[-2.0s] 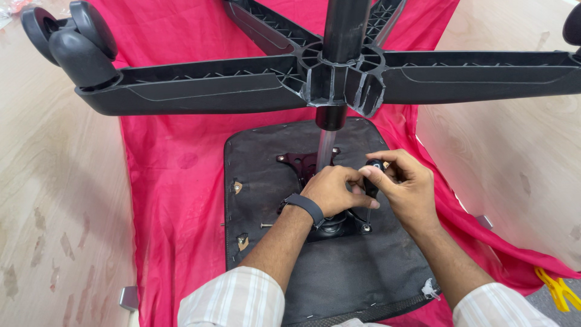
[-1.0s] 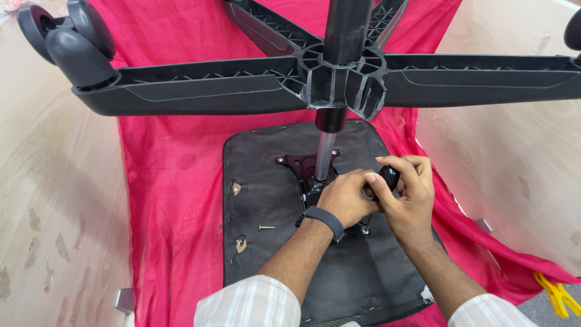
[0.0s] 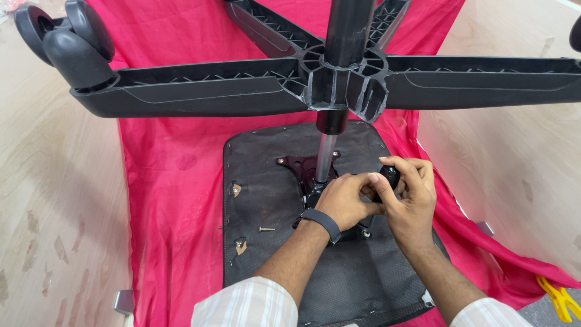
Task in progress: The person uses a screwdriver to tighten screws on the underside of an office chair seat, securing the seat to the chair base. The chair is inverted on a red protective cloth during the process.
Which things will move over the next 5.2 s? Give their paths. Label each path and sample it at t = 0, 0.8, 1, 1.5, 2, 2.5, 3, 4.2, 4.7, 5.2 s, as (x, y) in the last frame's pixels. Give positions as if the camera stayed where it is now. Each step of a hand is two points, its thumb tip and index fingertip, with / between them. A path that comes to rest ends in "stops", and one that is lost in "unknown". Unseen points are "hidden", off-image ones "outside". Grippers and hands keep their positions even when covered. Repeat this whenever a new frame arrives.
black-handled screwdriver: (382, 189) (380, 188) (389, 193) (389, 193) (393, 195) (387, 192) (388, 190) (394, 193) (387, 196) (379, 196)
left hand: (387, 211)/(377, 190) (387, 206)/(380, 189) (390, 210)/(390, 195) (387, 209)/(383, 191) (386, 209)/(386, 193) (389, 206)/(388, 191) (387, 204)/(388, 188) (390, 211)/(391, 191) (391, 219)/(383, 197) (386, 216)/(375, 194)
right hand: (373, 177)/(384, 159) (379, 180)/(387, 161) (380, 172)/(405, 164) (376, 183)/(402, 160) (377, 180)/(405, 167) (382, 177)/(399, 159) (380, 182)/(417, 157) (398, 171)/(412, 152) (400, 176)/(401, 160) (374, 176)/(387, 157)

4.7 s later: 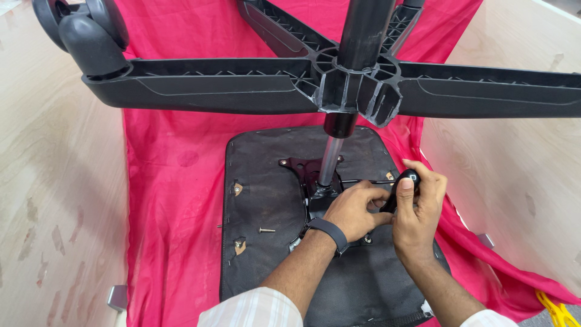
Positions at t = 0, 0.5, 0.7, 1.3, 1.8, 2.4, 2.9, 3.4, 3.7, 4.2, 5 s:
left hand: (395, 223)/(388, 200) (390, 219)/(379, 197) (398, 208)/(396, 187) (389, 208)/(390, 189) (389, 214)/(388, 197) (388, 218)/(376, 202) (387, 212)/(386, 198) stops
right hand: (406, 179)/(407, 164) (380, 179)/(394, 160) (401, 174)/(412, 147) (378, 180)/(404, 166) (385, 180)/(411, 156) (383, 178)/(397, 160) (384, 177)/(399, 163) (392, 176)/(400, 164) (384, 180)/(412, 157) (380, 176)/(394, 158) (386, 176)/(397, 160)

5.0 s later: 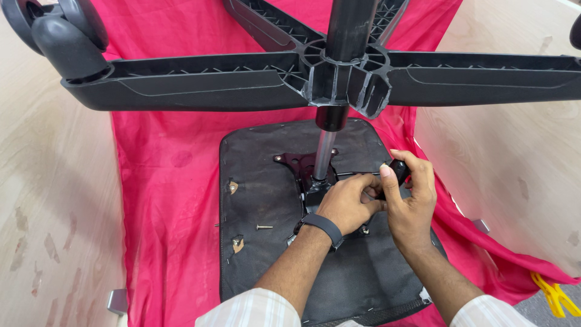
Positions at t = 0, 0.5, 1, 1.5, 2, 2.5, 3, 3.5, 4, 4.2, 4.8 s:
black-handled screwdriver: (385, 189) (385, 189) (382, 188) (383, 192) (378, 192) (380, 191) (385, 192) (376, 192) (377, 194) (376, 197) (379, 190)
left hand: (388, 207)/(382, 190) (389, 201)/(384, 182) (384, 205)/(374, 189) (379, 205)/(381, 189) (379, 206)/(373, 188) (384, 203)/(375, 189) (387, 210)/(379, 188) (383, 206)/(378, 182) (383, 210)/(376, 189) (381, 215)/(375, 199) (386, 205)/(381, 183)
right hand: (383, 170)/(393, 154) (402, 165)/(399, 150) (393, 168)/(394, 152) (379, 169)/(393, 162) (374, 173)/(384, 162) (378, 173)/(392, 155) (393, 174)/(405, 150) (379, 176)/(406, 151) (371, 172)/(388, 153) (380, 175)/(385, 162) (383, 174)/(410, 149)

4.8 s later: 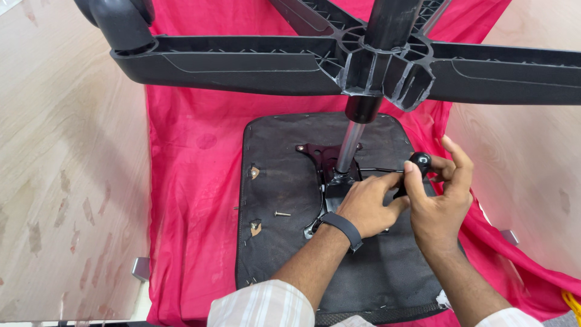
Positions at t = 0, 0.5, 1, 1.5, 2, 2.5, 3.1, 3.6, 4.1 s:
left hand: (410, 202)/(406, 179) (410, 206)/(402, 184) (418, 202)/(403, 188) (418, 204)/(412, 184) (416, 199)/(417, 182) (415, 202)/(405, 180) (409, 205)/(399, 189) (404, 208)/(392, 191) (395, 229)/(398, 212)
right hand: (411, 169)/(442, 145) (413, 169)/(432, 143) (419, 166)/(440, 144) (419, 163)/(437, 143) (420, 165)/(443, 141) (415, 169)/(437, 141) (408, 169)/(429, 144) (397, 171)/(417, 146) (428, 169)/(441, 151)

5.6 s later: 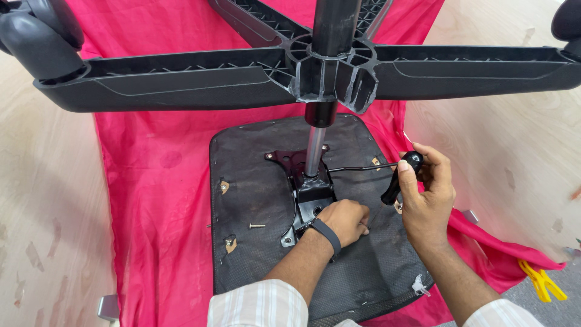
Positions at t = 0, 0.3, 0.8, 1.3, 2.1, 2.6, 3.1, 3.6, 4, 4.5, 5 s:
black-handled screwdriver: (394, 190) (391, 189) (382, 182) (370, 177) (300, 139) (285, 136) (287, 133) (288, 132) (287, 128) (278, 132) (277, 132)
silver screw: hidden (356, 236) hidden hidden (306, 250) stops
left hand: (366, 232)/(361, 225) (359, 246)/(354, 239) (317, 257)/(321, 249) (327, 255)/(327, 220) (297, 225)/(295, 201) (266, 158)/(266, 148) (277, 150)/(280, 132) (290, 141)/(283, 125) (282, 141)/(282, 127) (270, 136)/(275, 121) (267, 140)/(272, 125)
right hand: (404, 164)/(416, 148) (399, 162)/(416, 145) (382, 159)/(402, 141) (365, 156)/(392, 128) (314, 126)/(318, 118) (296, 126)/(298, 115) (296, 127)/(296, 118) (293, 137)/(304, 133) (294, 133)/(296, 127) (286, 129)/(287, 118) (287, 129)/(285, 117)

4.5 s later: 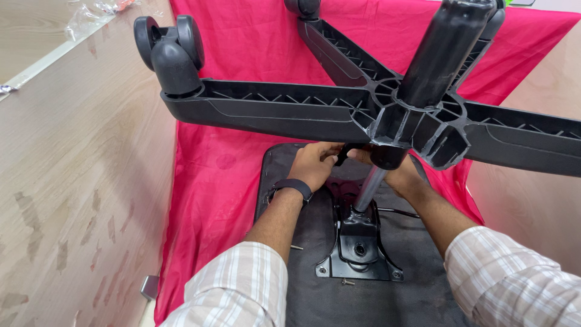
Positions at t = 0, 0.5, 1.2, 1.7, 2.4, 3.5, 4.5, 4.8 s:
black-handled screwdriver: (342, 156) (340, 156) (340, 159) (346, 154) (325, 149) (330, 159) (325, 164) (324, 166)
left hand: (333, 158)/(340, 144) (328, 161)/(336, 147) (330, 163)/(335, 150) (347, 165)/(342, 149) (337, 163)/(326, 150) (335, 168)/(330, 140) (326, 171)/(322, 158) (330, 174)/(326, 156)
right hand: (352, 156)/(353, 145) (353, 156)/(351, 142) (353, 160)/(350, 150) (357, 160)/(347, 150) (355, 172)/(355, 166) (333, 154)/(335, 140) (323, 167)/(325, 153) (328, 163)/(320, 147)

